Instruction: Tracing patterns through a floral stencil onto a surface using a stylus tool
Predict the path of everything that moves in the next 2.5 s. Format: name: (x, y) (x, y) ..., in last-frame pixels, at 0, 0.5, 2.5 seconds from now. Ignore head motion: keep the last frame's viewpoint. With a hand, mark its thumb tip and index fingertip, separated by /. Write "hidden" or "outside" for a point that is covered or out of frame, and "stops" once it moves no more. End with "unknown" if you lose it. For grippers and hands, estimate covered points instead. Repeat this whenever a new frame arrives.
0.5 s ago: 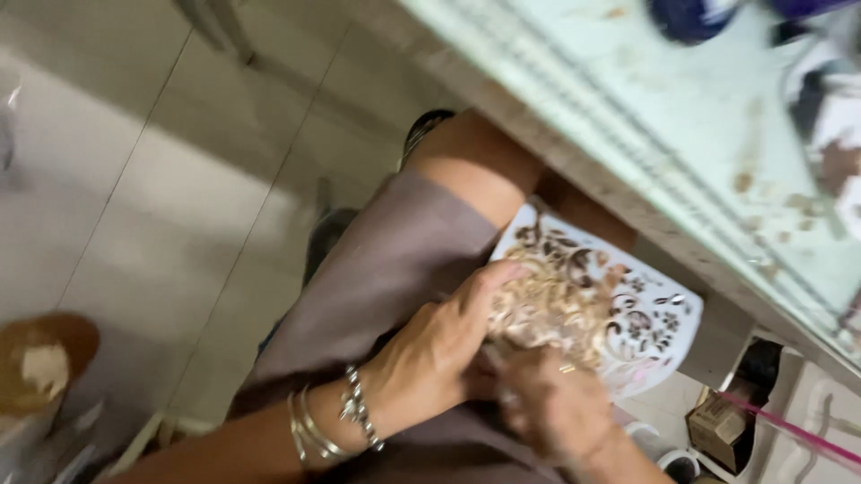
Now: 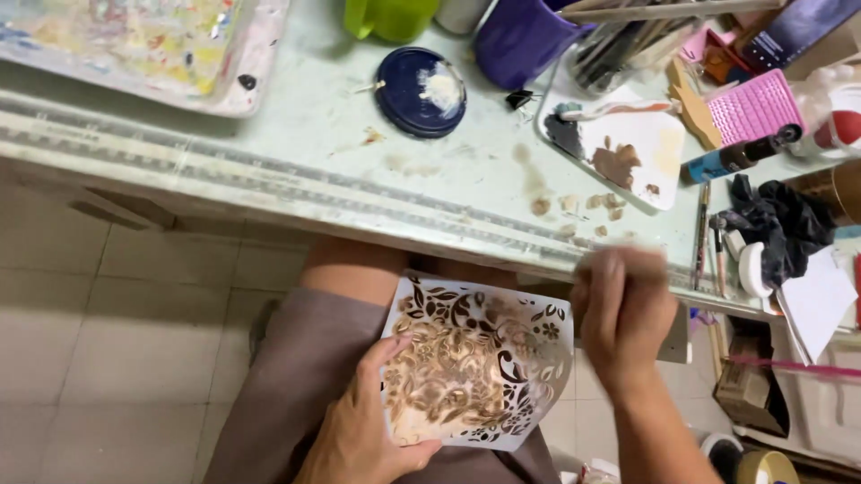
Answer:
thin wooden-handled brush tool: (514, 323) (620, 168) hidden
right hand: (613, 260)/(604, 271) (598, 163)/(589, 170) (602, 190)/(589, 163)

